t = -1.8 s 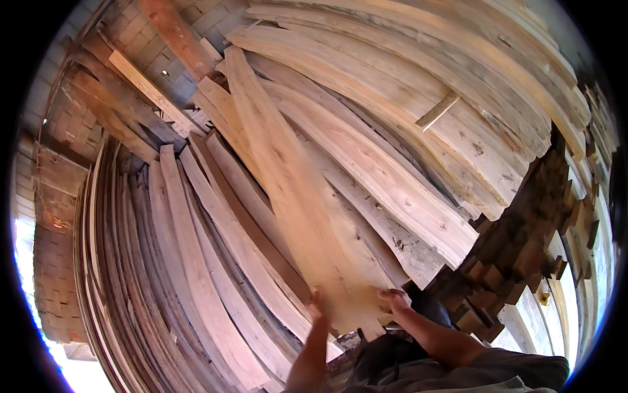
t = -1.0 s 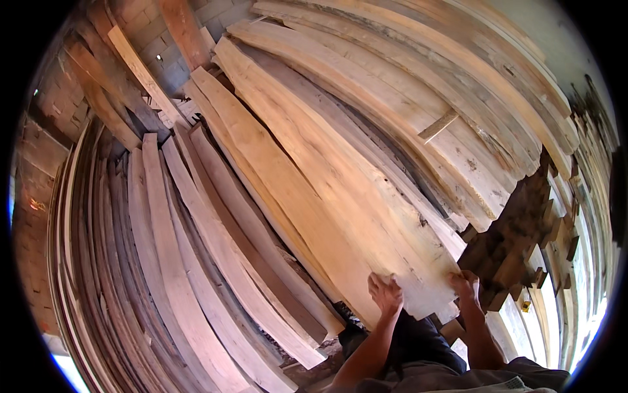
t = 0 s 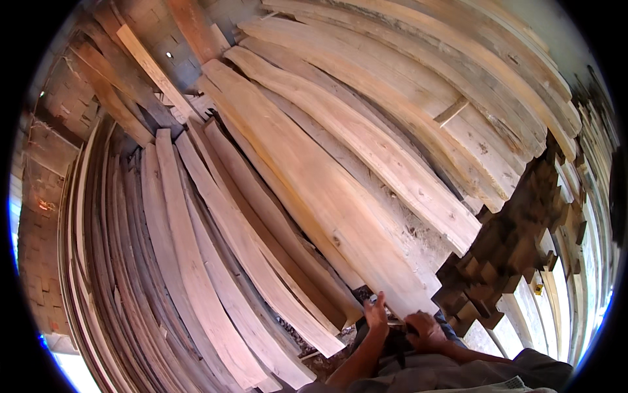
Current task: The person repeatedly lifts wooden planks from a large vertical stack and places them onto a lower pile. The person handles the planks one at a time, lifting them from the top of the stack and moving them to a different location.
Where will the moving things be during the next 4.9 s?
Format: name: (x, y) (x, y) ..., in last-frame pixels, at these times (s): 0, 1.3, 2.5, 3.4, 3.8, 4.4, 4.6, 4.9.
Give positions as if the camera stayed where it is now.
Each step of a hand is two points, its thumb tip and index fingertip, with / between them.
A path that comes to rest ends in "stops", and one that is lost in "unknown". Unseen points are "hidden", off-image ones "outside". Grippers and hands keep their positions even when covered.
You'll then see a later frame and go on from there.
pale wavy tapered plank: (363, 142) (363, 142) (363, 152) (308, 196) (315, 182) (299, 199) (283, 210) (290, 223)
left hand: (379, 293)/(377, 296) (358, 299)/(360, 300) (363, 309)/(360, 307) (337, 293)/(346, 287) (373, 270)/(359, 271) (356, 274)/(342, 277) (349, 270)/(338, 274) (349, 275)/(357, 276)
right hand: (411, 335)/(409, 318) (415, 306)/(418, 298) (468, 234)/(461, 238) (392, 324)/(386, 308) (423, 300)/(423, 284) (404, 315)/(415, 287) (393, 317)/(397, 293) (399, 316)/(396, 290)

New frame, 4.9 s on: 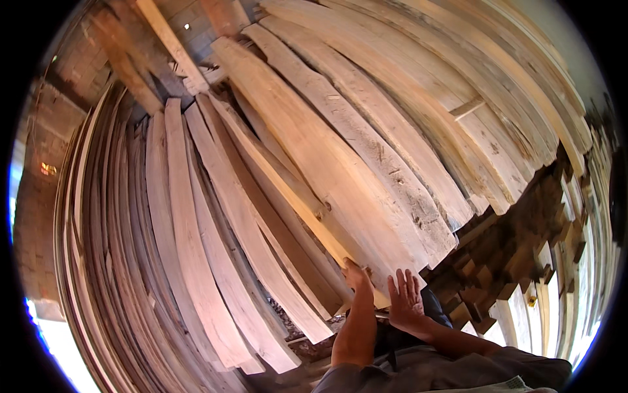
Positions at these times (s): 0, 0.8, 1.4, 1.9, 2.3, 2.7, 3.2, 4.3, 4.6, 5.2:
grayish rough-edged plank: (358, 138) (358, 138) (357, 151) (361, 146) (362, 142) (363, 149) (372, 165) (356, 167) (366, 163) (357, 136)
left hand: (345, 260)/(353, 262) (353, 279)/(341, 275) (371, 220)/(359, 208) (376, 221)/(365, 210) (375, 220)/(365, 208) (358, 231)/(353, 214) (357, 232)/(349, 217) (371, 235)/(355, 216) (361, 232)/(347, 220) (365, 230)/(354, 217)
right hand: (392, 306)/(392, 279) (416, 284)/(426, 267) (445, 246)/(439, 245) (442, 245)/(436, 244) (449, 250)/(453, 243) (441, 268)/(454, 257) (437, 269)/(451, 258) (432, 276)/(453, 263) (436, 269)/(451, 257) (467, 221)/(454, 225)

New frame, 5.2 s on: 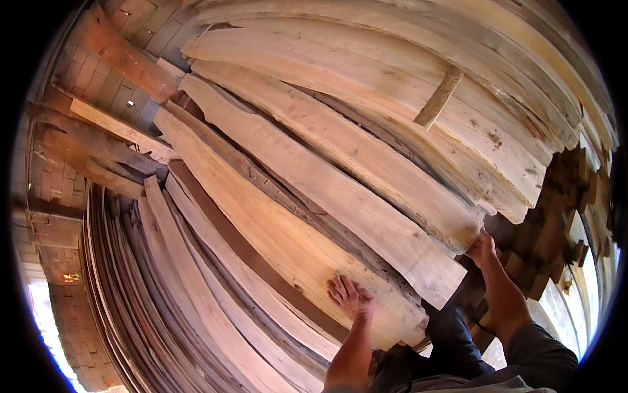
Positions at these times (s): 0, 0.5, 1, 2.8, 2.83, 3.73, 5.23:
thick pinkish bark-edged plank: (343, 142) (338, 139) (342, 147) (305, 193) (310, 188) (269, 231) (355, 218)
left hand: (359, 286)/(343, 276) (360, 286)/(344, 276) (360, 286)/(344, 277) (340, 296)/(348, 281) (344, 297)/(355, 281) (318, 344)/(322, 319) (427, 301)/(420, 294)
right hand: (482, 227)/(468, 232) (476, 226)/(468, 225) (476, 230)/(467, 231) (426, 295)/(414, 294) (424, 296)/(413, 295) (366, 354)/(357, 343) (489, 323)/(487, 320)

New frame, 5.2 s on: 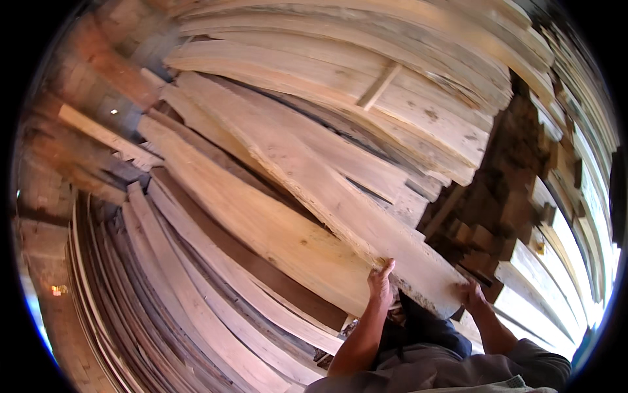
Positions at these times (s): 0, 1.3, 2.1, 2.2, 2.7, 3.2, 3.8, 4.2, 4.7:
thick pinkish bark-edged plank: (314, 187) (319, 180) (306, 205) (301, 206) (321, 196) (331, 180) (372, 211) (375, 212) (348, 201)
left hand: (390, 261)/(384, 258) (359, 231)/(378, 218) (344, 268)/(350, 258) (342, 255)/(346, 247) (351, 233)/(345, 232) (333, 269)/(316, 266) (347, 357)/(450, 276) outside/(515, 336) (382, 258)/(378, 249)
right hand: (461, 284)/(458, 282) (537, 331)/(526, 333) (502, 347)/(493, 349) (498, 347)/(488, 350) (509, 328)/(497, 330) (490, 301)/(493, 299) (482, 307)/(489, 303) (487, 304)/(491, 301) (498, 297)/(501, 296)

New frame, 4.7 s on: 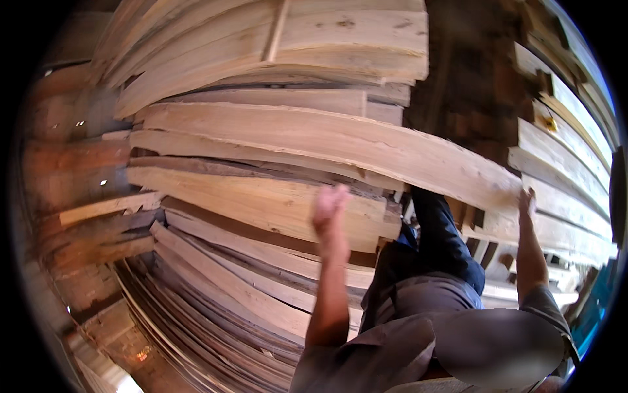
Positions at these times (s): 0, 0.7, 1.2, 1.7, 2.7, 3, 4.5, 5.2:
thick pinkish bark-edged plank: (329, 140) (309, 147) (305, 152) (308, 141) (315, 148) (299, 153) (287, 176) (267, 166)
left hand: (350, 198)/(344, 189) (416, 150)/(418, 137) (429, 162)/(423, 151) (437, 159)/(428, 147) (366, 173)/(363, 179) (358, 173)/(360, 178) (314, 199)/(322, 181) (334, 182)/(347, 166)
right hand: (519, 187)/(522, 184) (519, 180)/(521, 180) (519, 195)/(517, 195) (526, 195)/(520, 196) (453, 164)/(451, 167) (439, 169)/(447, 176) (519, 270)/(527, 253) (521, 270)/(526, 256)

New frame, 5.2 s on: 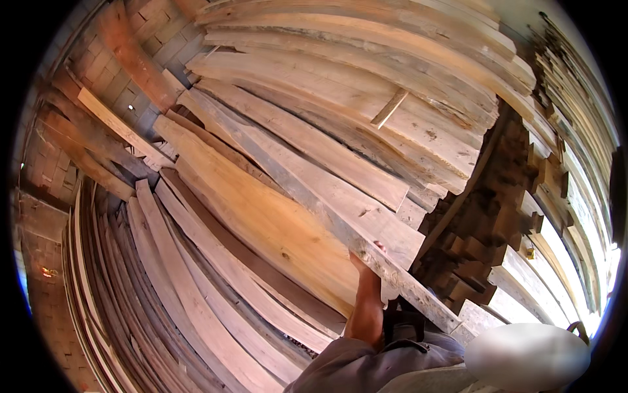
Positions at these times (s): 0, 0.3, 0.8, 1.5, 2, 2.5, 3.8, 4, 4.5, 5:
thick pinkish bark-edged plank: (314, 201) (318, 201) (319, 208) (303, 211) (306, 214) (306, 205) (307, 201) (304, 199) (317, 213) (317, 213)
left hand: (354, 244)/(371, 236) (281, 213)/(288, 209) (318, 236)/(301, 236) (322, 239)/(308, 237) (321, 241)/(306, 239) (324, 238)/(309, 236) (324, 240)/(309, 237) (323, 240)/(308, 236) (318, 239)/(304, 237) (317, 238)/(304, 234)
right hand: (486, 355)/(492, 345) (448, 299)/(449, 282) (476, 280)/(479, 278) (479, 273)/(471, 278) (476, 276)/(468, 281) (479, 281)/(472, 287) (479, 268)/(472, 272) (455, 257)/(450, 263) (427, 276)/(422, 279) (443, 261)/(439, 262)

